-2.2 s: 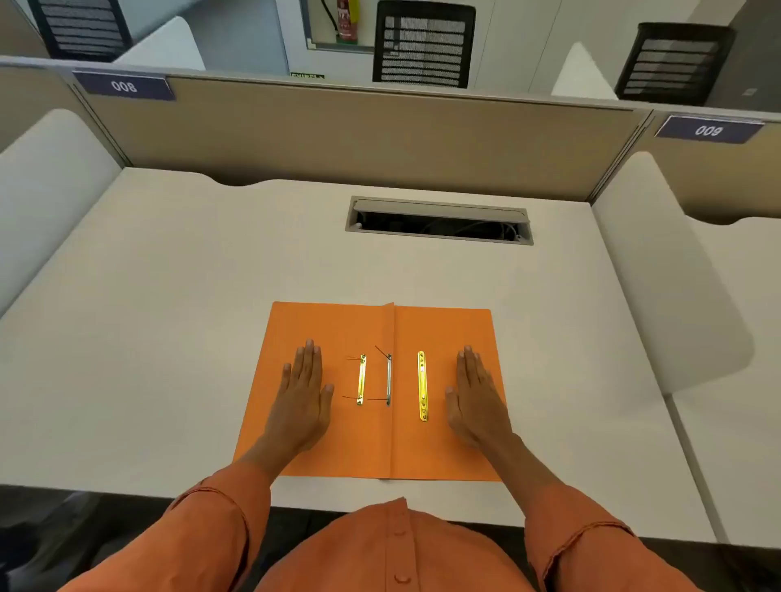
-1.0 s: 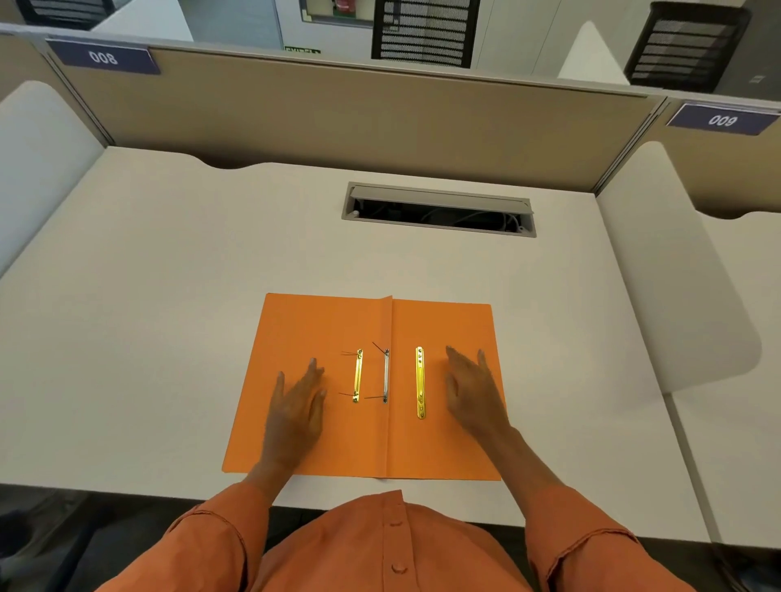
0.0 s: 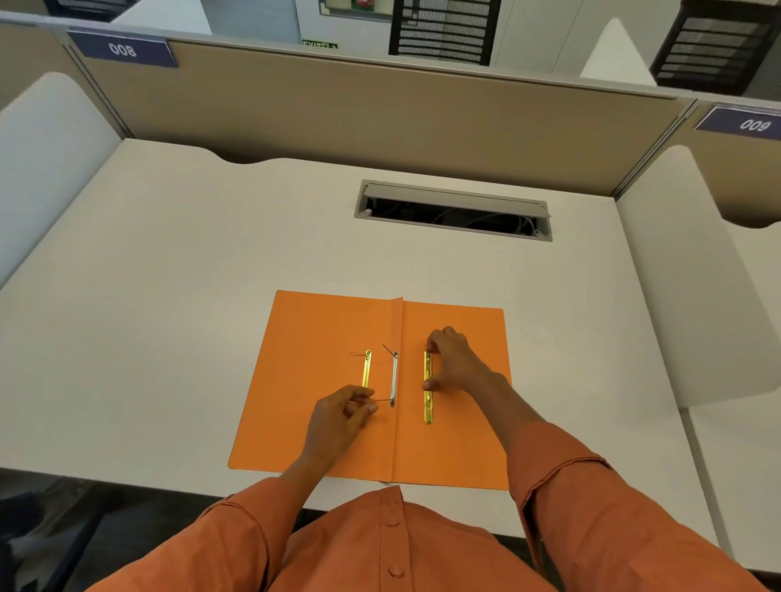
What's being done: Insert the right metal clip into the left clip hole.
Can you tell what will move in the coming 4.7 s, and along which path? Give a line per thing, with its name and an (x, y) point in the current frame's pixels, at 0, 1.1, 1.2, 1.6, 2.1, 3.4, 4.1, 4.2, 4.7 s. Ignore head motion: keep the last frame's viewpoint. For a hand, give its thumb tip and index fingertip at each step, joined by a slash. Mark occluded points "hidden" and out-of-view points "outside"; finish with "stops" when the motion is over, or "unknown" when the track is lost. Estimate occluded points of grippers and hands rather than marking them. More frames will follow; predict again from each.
gold metal clip bar with holes: (428, 387) (393, 380) stops
left hand: (372, 408)/(372, 396) (379, 408)/(385, 402) (380, 408)/(386, 401) (379, 409)/(388, 401) (382, 409)/(387, 403) (382, 365)/(392, 358) (383, 362)/(392, 357) (379, 361)/(387, 351) (371, 404)/(383, 384)
right hand: (420, 392)/(428, 353) (393, 376)/(400, 343) (394, 377)/(400, 345) (392, 374)/(400, 341) (393, 376)/(400, 344) (393, 373)/(398, 345) (394, 371)/(398, 345) (392, 369)/(398, 344) (388, 373)/(396, 345)

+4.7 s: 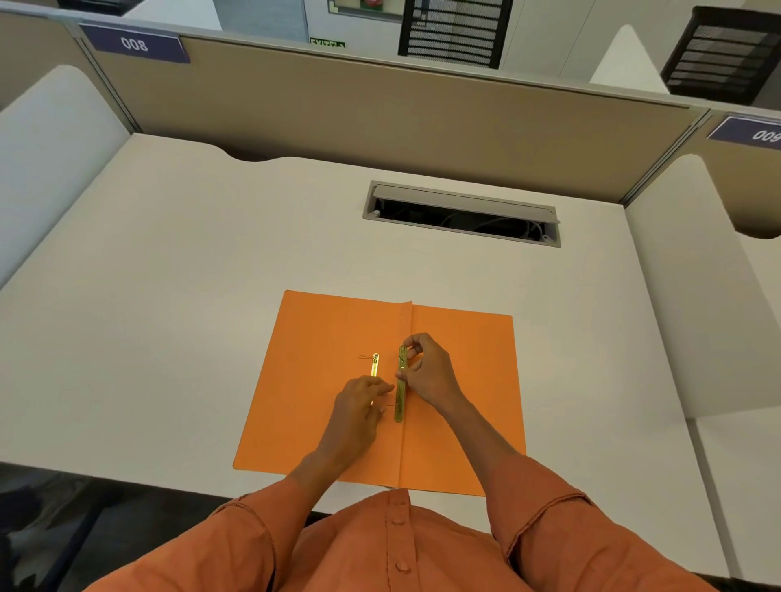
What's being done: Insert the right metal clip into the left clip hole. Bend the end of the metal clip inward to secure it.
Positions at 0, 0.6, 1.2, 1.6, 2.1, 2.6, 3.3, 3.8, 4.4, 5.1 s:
left hand: (378, 408)/(390, 388) (398, 426)/(407, 397) (400, 425)/(405, 400) (400, 423)/(406, 399) (401, 422)/(407, 397) (397, 426)/(405, 400) (375, 417)/(406, 391) (372, 413)/(399, 395) stops
right hand: (395, 376)/(404, 349) (400, 382)/(407, 357) (416, 362)/(413, 362) (417, 356)/(412, 360) (417, 354)/(410, 353) (407, 357)/(406, 351) (420, 353)/(406, 353) (394, 415)/(401, 400) (411, 416)/(404, 414) (402, 428)/(400, 428)

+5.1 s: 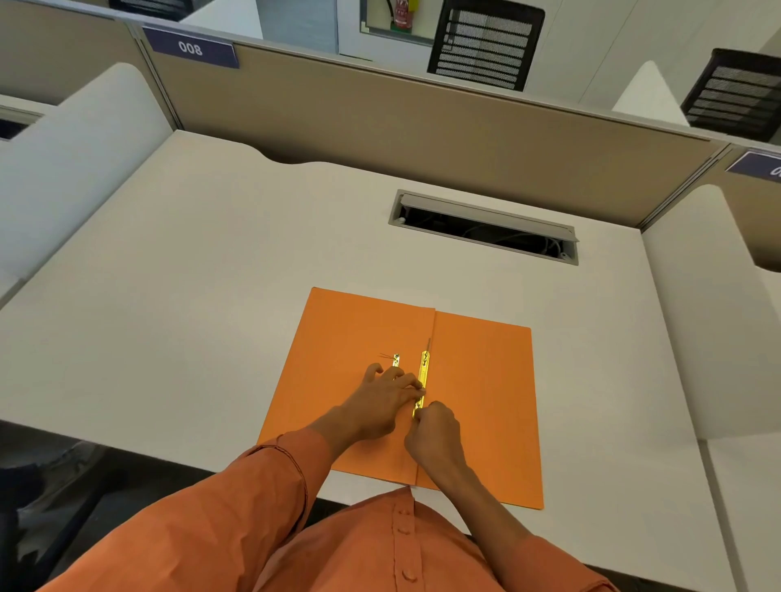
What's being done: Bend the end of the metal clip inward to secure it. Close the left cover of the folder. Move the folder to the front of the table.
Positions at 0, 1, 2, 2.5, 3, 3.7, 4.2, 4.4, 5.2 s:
orange paper folder: (414, 391) (414, 391) (414, 391) (414, 394) (419, 394) (472, 404) (479, 397) (482, 396) (468, 401)
left hand: (388, 407)/(422, 390) (390, 410)/(423, 387) (304, 402)/(282, 381) (290, 387)/(272, 381) (291, 368)/(297, 360) (472, 386)/(456, 355) (553, 415)/(516, 374) (566, 426)/(528, 386) (428, 411)/(406, 402)
right hand: (420, 426)/(417, 426) (421, 430)/(417, 433) (416, 449)/(421, 436) (415, 449)/(422, 435) (417, 448)/(422, 430) (504, 425)/(497, 425) (558, 423)/(522, 431) (568, 425)/(524, 429) (531, 462)/(541, 441)

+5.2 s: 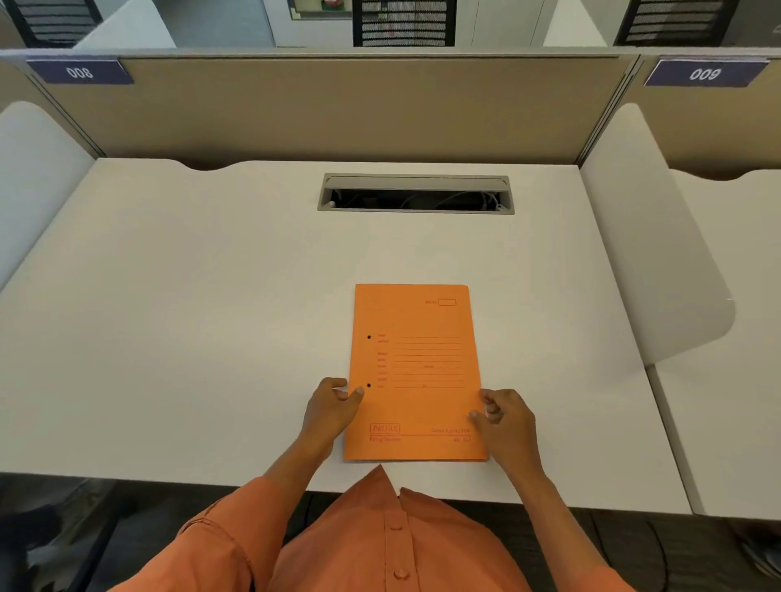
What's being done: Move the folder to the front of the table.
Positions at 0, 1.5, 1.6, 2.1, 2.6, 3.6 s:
orange paper folder: (414, 370) (363, 272) (345, 255) (261, 198) (241, 198) (253, 197)
left hand: (361, 386)/(343, 382) (278, 290)/(286, 267) (259, 276)/(268, 253) (173, 215)/(183, 202) (168, 212)/(175, 207) (194, 221)/(202, 207)
right hand: (472, 417)/(481, 395) (443, 296)/(441, 277) (426, 276)/(424, 258) (335, 214)/(333, 200) (297, 213)/(288, 202) (282, 211)/(283, 206)

